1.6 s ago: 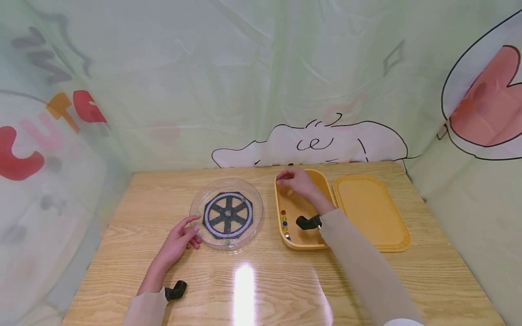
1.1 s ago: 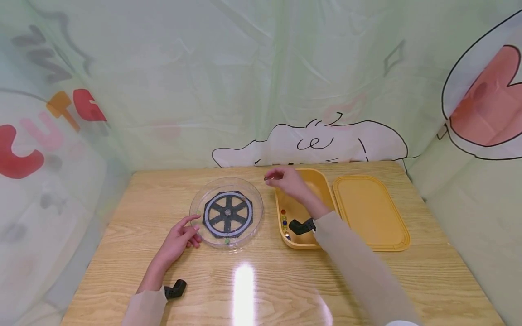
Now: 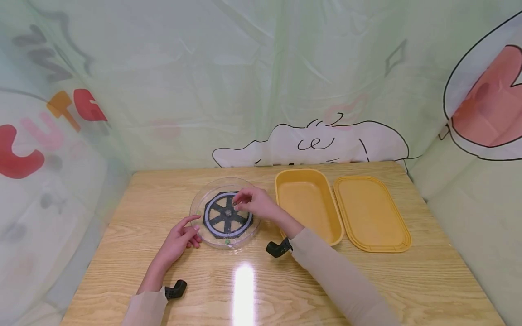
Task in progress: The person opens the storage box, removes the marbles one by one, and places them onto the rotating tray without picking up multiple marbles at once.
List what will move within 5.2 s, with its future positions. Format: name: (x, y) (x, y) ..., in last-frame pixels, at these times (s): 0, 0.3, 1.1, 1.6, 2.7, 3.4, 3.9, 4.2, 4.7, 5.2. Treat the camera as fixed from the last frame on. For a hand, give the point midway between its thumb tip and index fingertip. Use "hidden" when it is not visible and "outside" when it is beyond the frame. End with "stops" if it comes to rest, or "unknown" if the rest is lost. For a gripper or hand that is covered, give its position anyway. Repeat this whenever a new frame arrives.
green glass marble: (235, 207) (235, 208) (203, 221) stops
red glass marble: (283, 212) (283, 212) (283, 212) (283, 212) (283, 211) (284, 207) (286, 197) (286, 192) (273, 194) (249, 203)
right hand: (247, 205) (246, 206) (264, 189) (289, 187) (295, 210) (295, 208) (299, 200) (298, 194) (285, 193) (261, 203)

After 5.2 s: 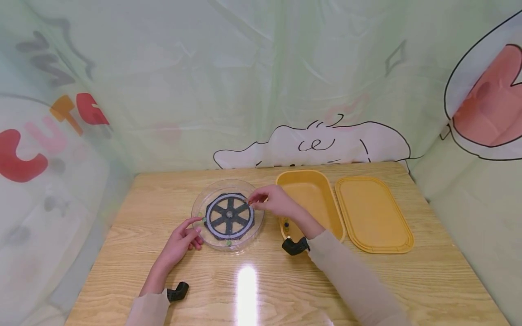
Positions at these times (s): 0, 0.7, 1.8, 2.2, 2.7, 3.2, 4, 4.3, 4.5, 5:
red glass marble: (250, 205) (241, 213) (197, 219) (197, 219) hidden hidden hidden hidden hidden hidden
yellow-green glass marble: (285, 220) (285, 220) (285, 220) (285, 220) (285, 220) (286, 220) (287, 213) (285, 209) (285, 204) (277, 199)
right hand: (262, 204) (253, 212) (284, 194) (292, 199) (298, 213) (299, 220) (299, 214) (299, 209) (298, 205) (288, 199)

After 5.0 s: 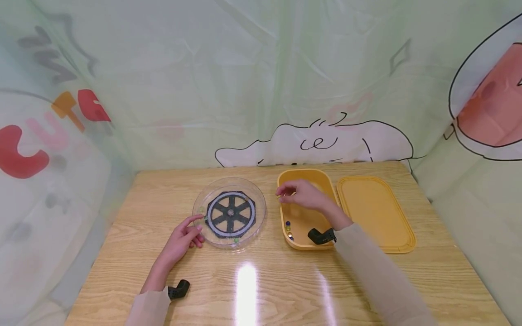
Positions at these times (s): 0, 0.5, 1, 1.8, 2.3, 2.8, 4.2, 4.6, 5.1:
yellow-green glass marble: (279, 197) (258, 201) (244, 213) (233, 224) stops
blue glass marble: (288, 224) (288, 224) (288, 224) (288, 224) (288, 224) (288, 224) (291, 221) (290, 213) (279, 203)
right hand: (290, 198) (269, 202) (256, 214) (263, 206) (284, 198) (298, 205) (302, 222) (301, 214) (289, 204)

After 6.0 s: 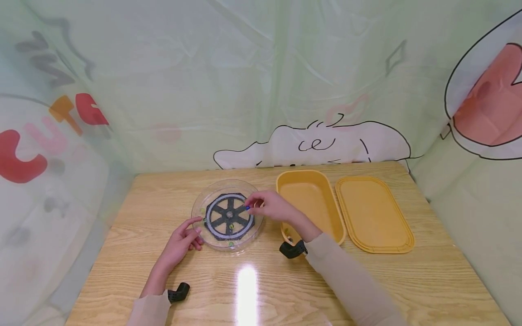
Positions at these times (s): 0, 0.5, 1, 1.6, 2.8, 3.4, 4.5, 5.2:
blue glass marble: (247, 207) (240, 216) (205, 226) stops
yellow glass marble: (287, 231) (287, 231) (287, 231) (287, 231) (287, 231) (288, 230) (288, 216) (273, 202)
right hand: (258, 209) (251, 217) (251, 219) (269, 201) (302, 224) (303, 231) (300, 212) (284, 201)

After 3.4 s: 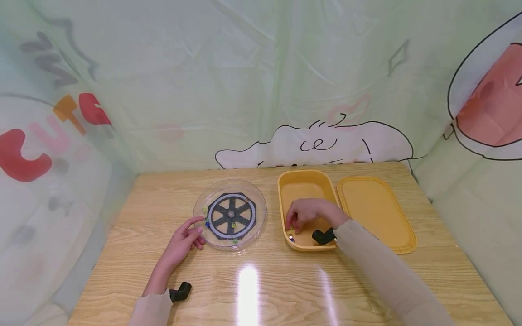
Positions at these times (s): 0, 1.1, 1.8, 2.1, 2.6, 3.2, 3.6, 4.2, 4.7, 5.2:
yellow glass marble: (290, 230) (290, 216) (275, 202) (259, 205) (243, 215) (242, 227) stops
right hand: (304, 231) (302, 212) (286, 201) (271, 205) (255, 215) (259, 211) (274, 202) (298, 214) (307, 236) (307, 238)

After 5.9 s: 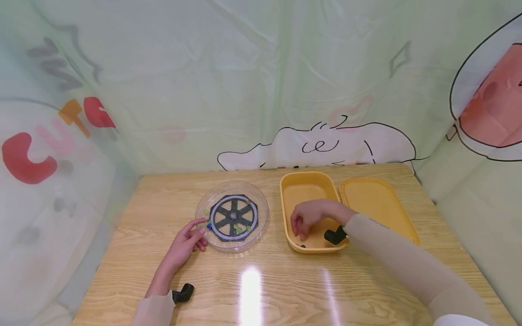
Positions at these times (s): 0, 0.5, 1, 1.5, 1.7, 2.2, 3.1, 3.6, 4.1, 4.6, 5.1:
clear and white glass marble: (295, 241) (296, 242) (291, 226) (288, 225) (288, 223) (289, 214) (272, 206) (260, 208) (260, 208) (240, 224) (219, 240)
right hand: (312, 236) (314, 242) (306, 224) (301, 225) (301, 223) (302, 216) (284, 206) (273, 208) (274, 208) (275, 206) (291, 193)

